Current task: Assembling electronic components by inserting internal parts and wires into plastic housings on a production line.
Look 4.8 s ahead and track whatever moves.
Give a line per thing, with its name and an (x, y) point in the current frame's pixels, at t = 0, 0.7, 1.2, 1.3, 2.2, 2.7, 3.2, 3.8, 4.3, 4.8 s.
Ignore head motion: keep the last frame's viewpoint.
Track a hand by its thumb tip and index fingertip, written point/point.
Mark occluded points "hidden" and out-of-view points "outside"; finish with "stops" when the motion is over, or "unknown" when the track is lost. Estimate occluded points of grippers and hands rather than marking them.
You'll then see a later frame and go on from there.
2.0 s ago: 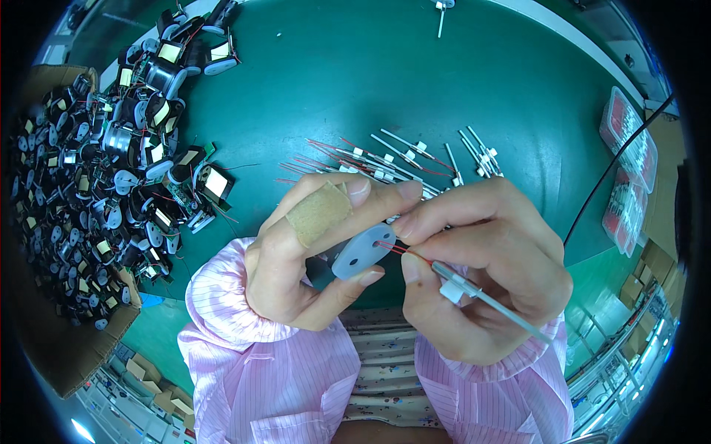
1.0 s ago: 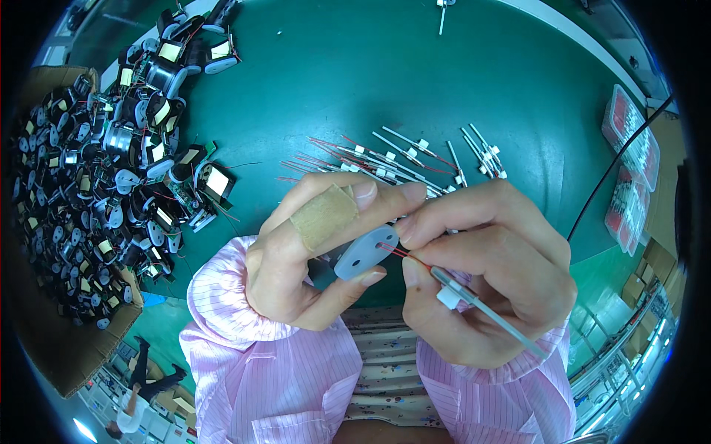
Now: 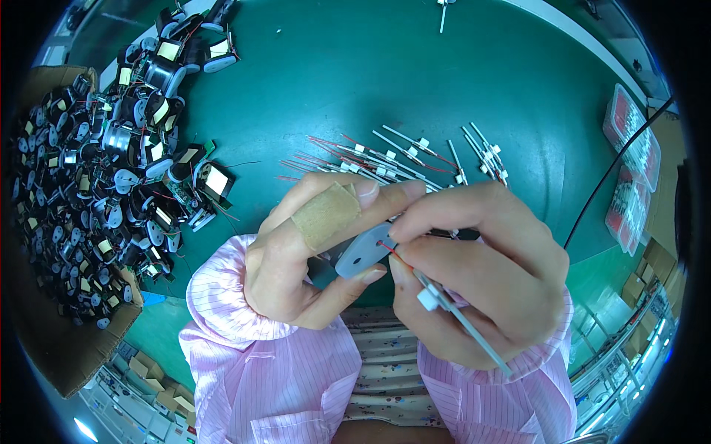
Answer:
black housing with gray oval cap: (362, 251) (363, 207) (355, 224) (355, 212) outside stops
white rod with red wires: (444, 302) (404, 204) (394, 223) (393, 212) hidden hidden hidden hidden hidden hidden
black housing with gray oval cap: (221, 11) (221, 11) (221, 11) (221, 11) (221, 11) outside (295, 186) (327, 165) (337, 169) (332, 168)
white rod with red wires: (492, 149) (492, 149) (492, 149) (492, 149) (492, 149) (497, 155) (520, 136) (470, 181) (409, 210) (429, 205)
left hand: (377, 258)/(376, 179) (367, 238)/(367, 175) (368, 240)/(372, 202) (366, 231)/(367, 192) (207, 59)/(197, 53) outside (317, 191)/(325, 165) (351, 207)/(377, 196) (370, 219)/(368, 209) (367, 222)/(369, 212)
right hand: (406, 260)/(408, 249) (418, 211)/(417, 195) (415, 242)/(411, 218) (408, 233)/(405, 214) outside (500, 166)/(507, 158) (513, 157)/(520, 151) (463, 168)/(456, 156) (408, 196)/(410, 187) (417, 210)/(420, 184)

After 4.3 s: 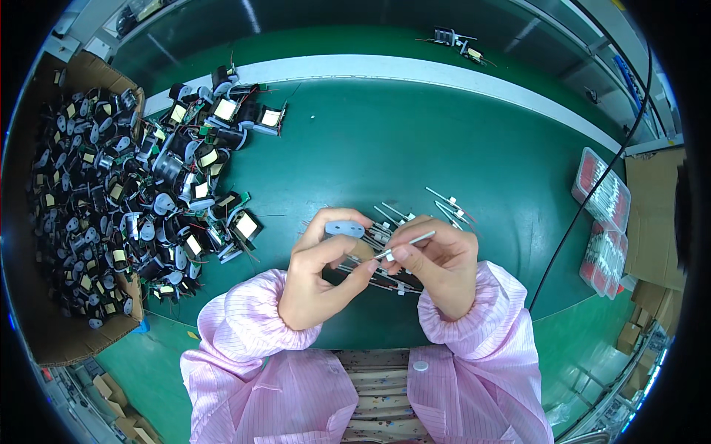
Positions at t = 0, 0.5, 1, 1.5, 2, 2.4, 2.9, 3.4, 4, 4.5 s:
black housing with gray oval cap: (344, 231) (341, 229) (349, 244) (359, 266) stops
white rod with red wires: (396, 251) (409, 247) (449, 234) (437, 271) (424, 282) (421, 285) (419, 291) (416, 297) (414, 301) (404, 287)
left hand: (367, 268)/(367, 260) (365, 268)/(367, 261) (367, 267)/(369, 222) (369, 271)/(345, 200) (374, 272)/(346, 211) (371, 273)/(345, 210) (371, 273)/(350, 212) (370, 270)/(345, 208) (364, 272)/(358, 218) (368, 276)/(371, 239)
right hand: (396, 249)/(397, 243) (401, 257)/(404, 240) (414, 249)/(411, 242) (394, 271)/(404, 259) (386, 274)/(400, 263) (386, 276)/(398, 263) (390, 278)/(403, 267) (390, 279)/(402, 266) (386, 280)/(399, 267) (382, 284)/(392, 265)

